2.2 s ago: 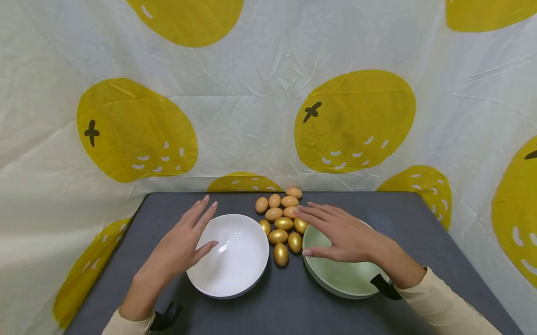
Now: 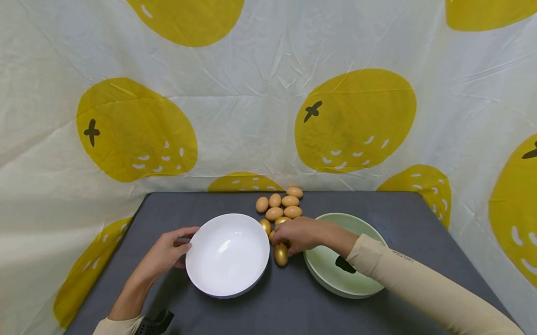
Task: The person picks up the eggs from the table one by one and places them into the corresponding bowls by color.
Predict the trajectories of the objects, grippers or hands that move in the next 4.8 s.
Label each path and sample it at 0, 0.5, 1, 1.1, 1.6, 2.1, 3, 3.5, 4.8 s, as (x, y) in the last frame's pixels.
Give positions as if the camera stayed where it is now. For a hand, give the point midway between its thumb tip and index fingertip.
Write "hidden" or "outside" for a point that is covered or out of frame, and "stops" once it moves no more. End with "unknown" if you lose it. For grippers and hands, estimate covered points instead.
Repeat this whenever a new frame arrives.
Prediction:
golden egg: (281, 254) (283, 259) (284, 262) (284, 262) (287, 256) (289, 249) (281, 243) (267, 245) (254, 257)
right hand: (288, 255) (289, 263) (290, 267) (290, 267) (293, 262) (295, 256) (283, 248) (268, 250) (257, 266)

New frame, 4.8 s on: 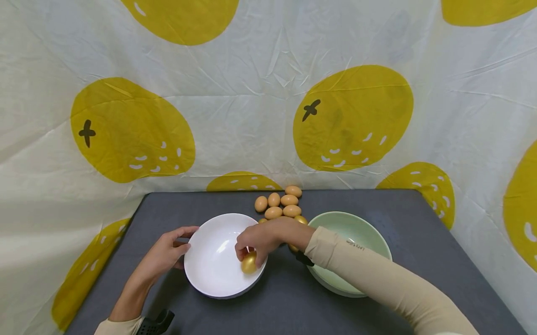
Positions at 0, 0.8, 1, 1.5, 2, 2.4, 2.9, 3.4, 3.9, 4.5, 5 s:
golden egg: (250, 262) (225, 273) stops
right hand: (256, 267) (255, 257) (257, 252) (269, 241) (279, 240) (280, 239) (283, 236) (284, 239) (284, 244) stops

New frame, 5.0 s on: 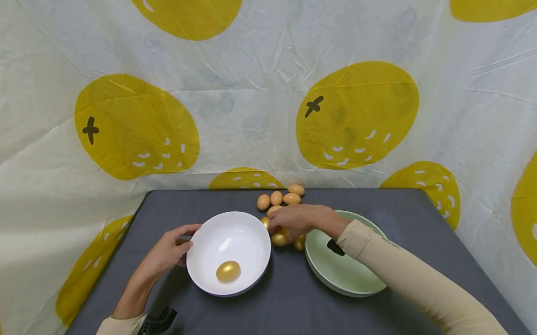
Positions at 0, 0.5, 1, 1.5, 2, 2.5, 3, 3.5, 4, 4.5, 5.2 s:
golden egg: (280, 238) (282, 235) (284, 232) (283, 230) (276, 233) (270, 235) (264, 239) (255, 243) (250, 244) (249, 250) (250, 256)
right hand: (286, 242) (287, 239) (289, 237) (286, 235) (280, 238) (273, 240) (266, 244) (258, 247) (253, 249) (253, 256) (253, 261)

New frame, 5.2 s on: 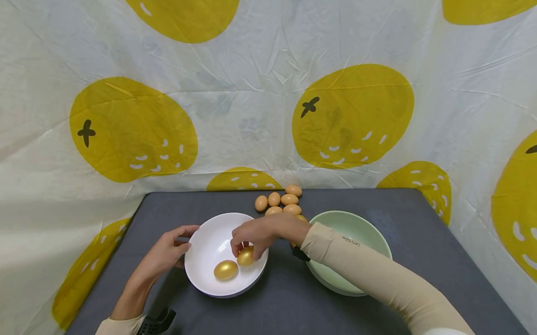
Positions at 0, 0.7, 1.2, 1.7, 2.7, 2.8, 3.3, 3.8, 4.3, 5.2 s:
golden egg: (248, 256) (249, 264) (239, 266) stops
right hand: (251, 261) (253, 264) (257, 246) (262, 234) (267, 223) (268, 224) (269, 227) (268, 230) (270, 234) (274, 225)

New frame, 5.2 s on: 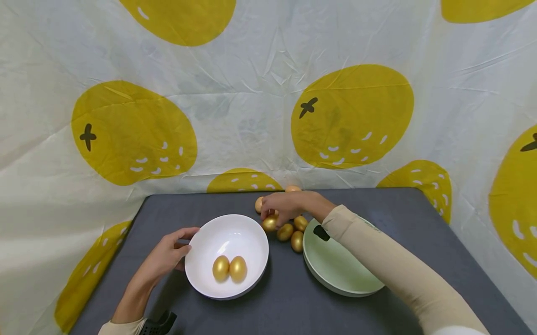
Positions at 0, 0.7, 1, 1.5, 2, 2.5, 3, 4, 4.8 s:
golden egg: (271, 222) (274, 220) (275, 224) (273, 230) (269, 235) (263, 241) (256, 246) (250, 259) (243, 254)
right hand: (274, 226) (279, 225) (280, 229) (277, 236) (273, 241) (266, 247) (261, 251) (254, 265) (256, 253)

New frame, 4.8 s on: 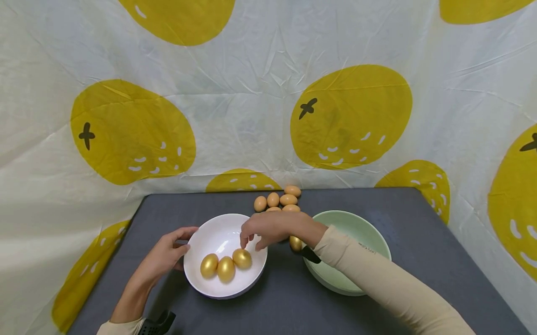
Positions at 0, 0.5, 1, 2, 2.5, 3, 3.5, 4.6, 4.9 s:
right hand: (255, 253) (263, 237) (273, 230) (282, 228) (285, 233) (285, 234) (283, 231) (288, 227) (286, 227)

